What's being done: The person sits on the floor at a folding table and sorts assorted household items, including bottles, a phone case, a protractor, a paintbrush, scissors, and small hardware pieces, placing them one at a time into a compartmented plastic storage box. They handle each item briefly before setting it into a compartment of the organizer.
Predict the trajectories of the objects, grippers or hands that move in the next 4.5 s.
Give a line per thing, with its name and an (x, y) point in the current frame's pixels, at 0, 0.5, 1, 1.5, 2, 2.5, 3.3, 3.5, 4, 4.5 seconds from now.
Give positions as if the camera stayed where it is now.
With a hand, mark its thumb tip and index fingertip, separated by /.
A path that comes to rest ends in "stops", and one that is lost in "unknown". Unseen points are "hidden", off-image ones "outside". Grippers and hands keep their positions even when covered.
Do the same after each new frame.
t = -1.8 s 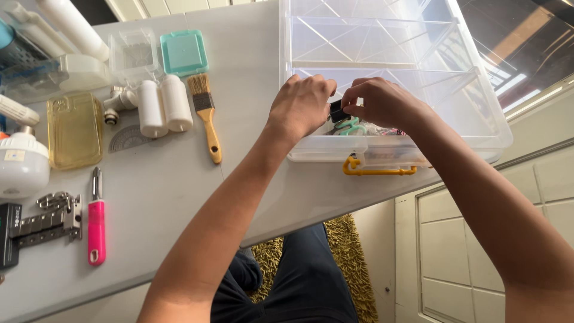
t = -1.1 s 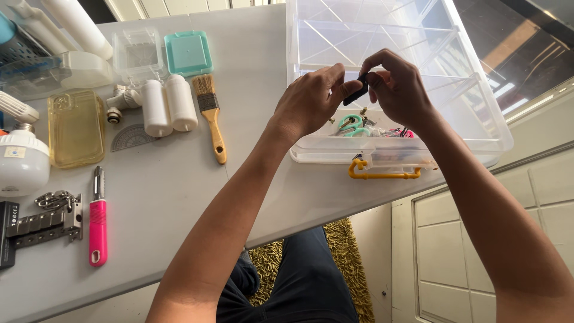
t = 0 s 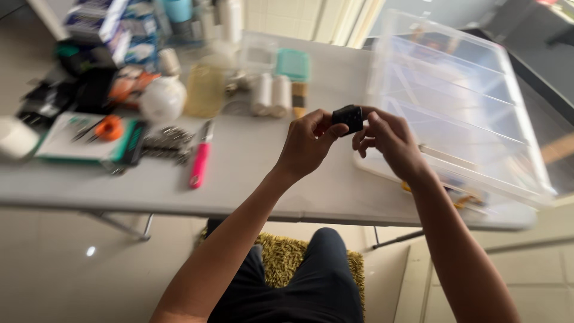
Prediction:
small black plastic block: (347, 119) (222, 168) (149, 189) (126, 186) (84, 168) (75, 169) stops
left hand: (346, 127)/(336, 126) (229, 178)/(214, 160) (163, 200)/(148, 184) (130, 194)/(128, 189) (79, 170)/(74, 170) (113, 180)/(100, 175) (355, 145)/(350, 142) (417, 135)/(411, 130) (428, 128)/(424, 121) (423, 133)/(417, 125)
right hand: (366, 119)/(349, 114) (237, 172)/(233, 153) (171, 200)/(164, 172) (154, 202)/(152, 176) (156, 199)/(152, 185) (164, 196)/(158, 180) (402, 137)/(406, 122) (449, 128)/(448, 121) (421, 149)/(416, 138) (417, 159)/(415, 156)

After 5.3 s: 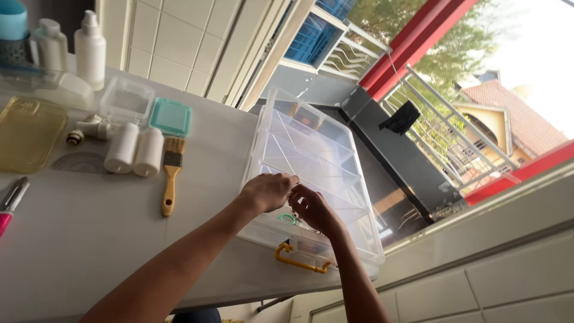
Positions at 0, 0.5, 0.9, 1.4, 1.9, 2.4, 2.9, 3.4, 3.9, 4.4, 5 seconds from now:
long brass bolt: hidden (289, 171) (247, 169) (88, 227) outside outside outside outside outside outside outside
left hand: (287, 191)/(288, 188) (284, 171)/(286, 166) (244, 180)/(240, 174) (87, 229)/(84, 225) outside outside outside outside outside outside outside
right hand: (292, 201)/(291, 199) (298, 177)/(301, 167) (259, 163)/(258, 152) (109, 228)/(103, 214) outside outside outside outside outside outside outside

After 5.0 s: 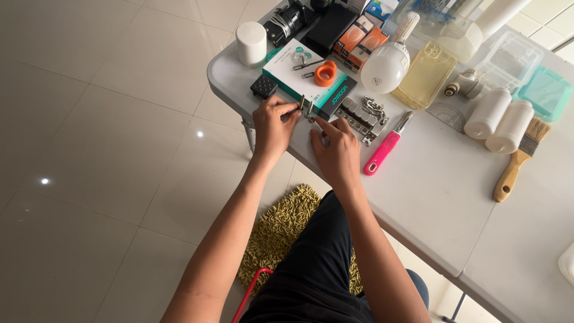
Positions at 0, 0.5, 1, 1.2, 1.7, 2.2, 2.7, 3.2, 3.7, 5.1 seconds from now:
short brass bolt: hidden hidden hidden hidden outside outside outside outside (535, 231) hidden
left hand: (300, 112)/(297, 103) (300, 122)/(297, 117) (454, 210)/(452, 200) (562, 262)/(563, 246) outside outside outside outside (532, 232)/(541, 222) (315, 141)/(310, 122)
right hand: (312, 132)/(315, 117) (317, 133)/(320, 117) (481, 217)/(501, 202) outside outside outside outside outside (524, 237)/(531, 229) (326, 141)/(331, 134)

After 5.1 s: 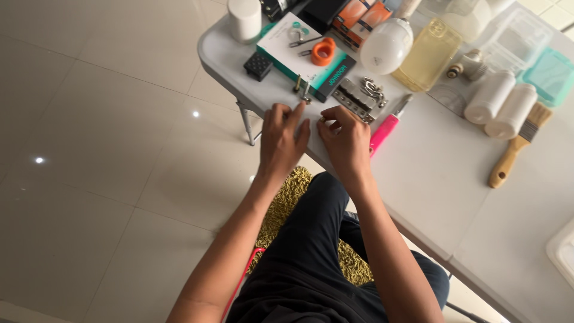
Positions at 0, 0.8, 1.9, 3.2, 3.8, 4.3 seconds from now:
left hand: (307, 122)/(302, 101) (303, 121)/(305, 100) (417, 144)/(422, 135) outside outside outside
right hand: (319, 122)/(324, 114) (314, 108)/(320, 92) (477, 160)/(485, 151) outside outside outside

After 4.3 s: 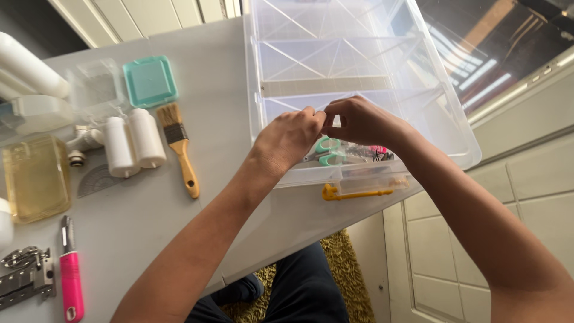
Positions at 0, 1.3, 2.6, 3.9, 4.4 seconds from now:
short brass bolt: hidden (137, 241) outside outside outside
left hand: (309, 127)/(309, 125) (116, 274)/(100, 253) outside outside outside
right hand: (321, 132)/(328, 128) (144, 236)/(143, 232) outside outside outside/(10, 322)

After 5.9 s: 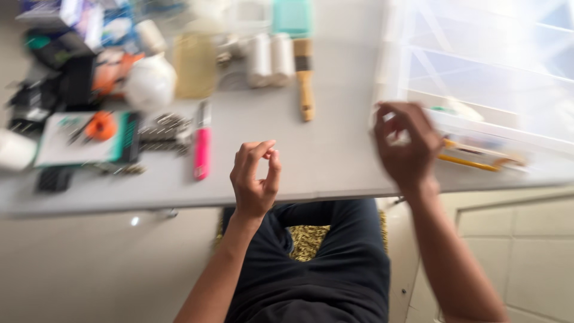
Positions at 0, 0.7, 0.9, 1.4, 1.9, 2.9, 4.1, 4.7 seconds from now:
scissors with mint green handles: hidden (442, 112) (442, 112) (445, 116) (452, 98) (448, 84) (232, 183) (248, 156)
left hand: (275, 151)/(273, 142) (450, 72)/(459, 63) (442, 73)/(447, 66) (449, 71)/(449, 64) (446, 73)/(439, 69) (435, 110)/(425, 80) (229, 198)/(222, 186) (235, 189)/(219, 174)
right hand: (383, 113)/(381, 106) (459, 105)/(453, 95) (455, 111)/(447, 102) (455, 129)/(453, 108) (464, 90)/(459, 84) (468, 90)/(474, 84) (247, 182)/(255, 179) (258, 161)/(267, 162)

